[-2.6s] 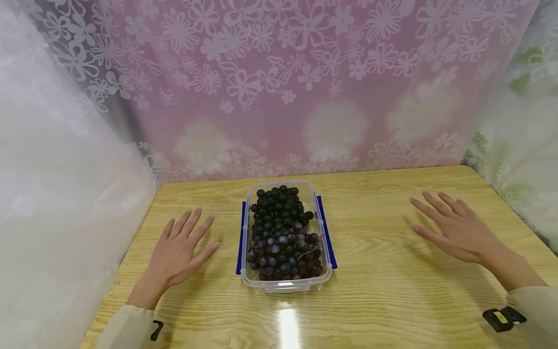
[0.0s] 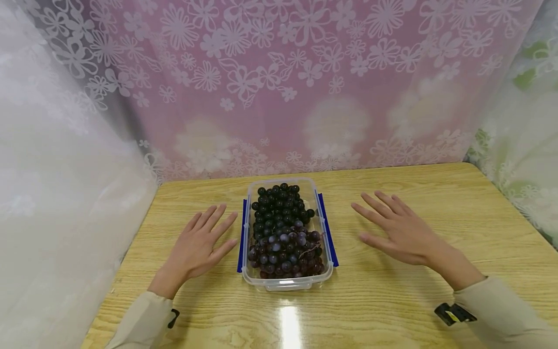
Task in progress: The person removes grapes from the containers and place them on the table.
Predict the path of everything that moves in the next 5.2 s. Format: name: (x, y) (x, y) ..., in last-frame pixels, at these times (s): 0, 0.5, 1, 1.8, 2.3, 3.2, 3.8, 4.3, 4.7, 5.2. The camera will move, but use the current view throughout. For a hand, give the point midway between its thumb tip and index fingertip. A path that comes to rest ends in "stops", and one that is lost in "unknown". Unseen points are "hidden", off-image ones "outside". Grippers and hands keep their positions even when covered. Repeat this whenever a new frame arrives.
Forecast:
left hand: (243, 227) (248, 226) (253, 223) (258, 221) (260, 222) unknown

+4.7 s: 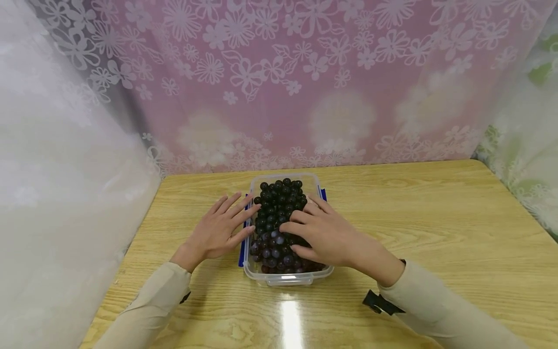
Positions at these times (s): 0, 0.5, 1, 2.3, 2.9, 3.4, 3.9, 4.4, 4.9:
purple grape bunch: (285, 244) (285, 244) (285, 244) (288, 243) (289, 237) (295, 217) (319, 193) (344, 181) (355, 190)
right hand: (292, 239) (292, 238) (292, 237) (292, 234) (294, 227) (304, 206) (330, 181) (357, 170) (366, 179)

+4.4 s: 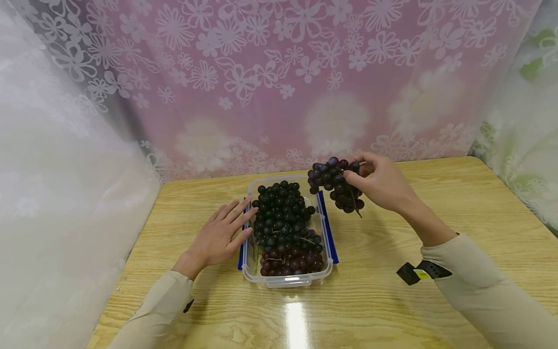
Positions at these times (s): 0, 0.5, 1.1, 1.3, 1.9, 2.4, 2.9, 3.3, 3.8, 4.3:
purple grape bunch: (338, 181) (350, 190) (353, 207) (350, 211) (347, 219) (346, 223) (348, 228) stops
right hand: (350, 170) (361, 179) (363, 198) (360, 203) (356, 214) (353, 216) (352, 220) (354, 219) (350, 220) (350, 218)

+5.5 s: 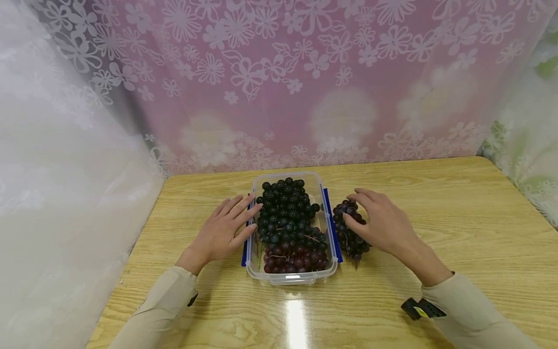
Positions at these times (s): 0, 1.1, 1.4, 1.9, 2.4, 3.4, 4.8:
right hand: (351, 206) (317, 210) (304, 212) (294, 220) unknown

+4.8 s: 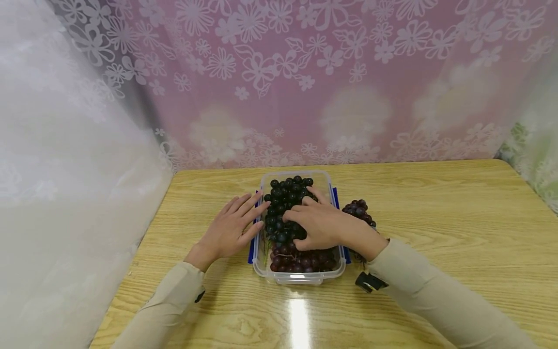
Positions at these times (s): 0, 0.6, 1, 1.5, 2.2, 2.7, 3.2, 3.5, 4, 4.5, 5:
blue-black grape bunch: (291, 231) (291, 231) (292, 229) (291, 230) (292, 232) (292, 230) (293, 226) (299, 219) (313, 206) (371, 180) (403, 196)
right hand: (293, 232) (295, 234) (296, 232) (294, 234) (294, 236) (294, 233) (297, 227) (303, 219) (320, 199) (379, 174) (409, 189)

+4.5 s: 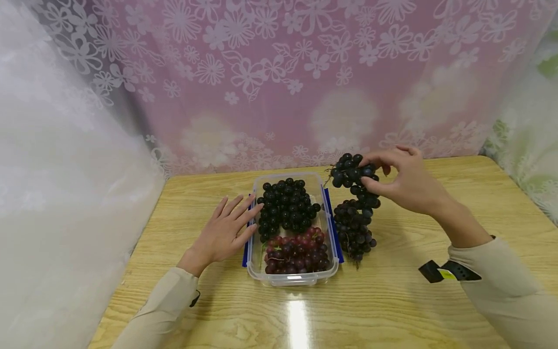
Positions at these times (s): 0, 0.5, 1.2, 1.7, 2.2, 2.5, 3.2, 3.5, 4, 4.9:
blue-black grape bunch: (358, 179) (391, 195) (385, 213) (382, 219) stops
right hand: (366, 174) (397, 188) (390, 205) (386, 209) (381, 209) (378, 212) (380, 214) (380, 214) (379, 213) (358, 203)

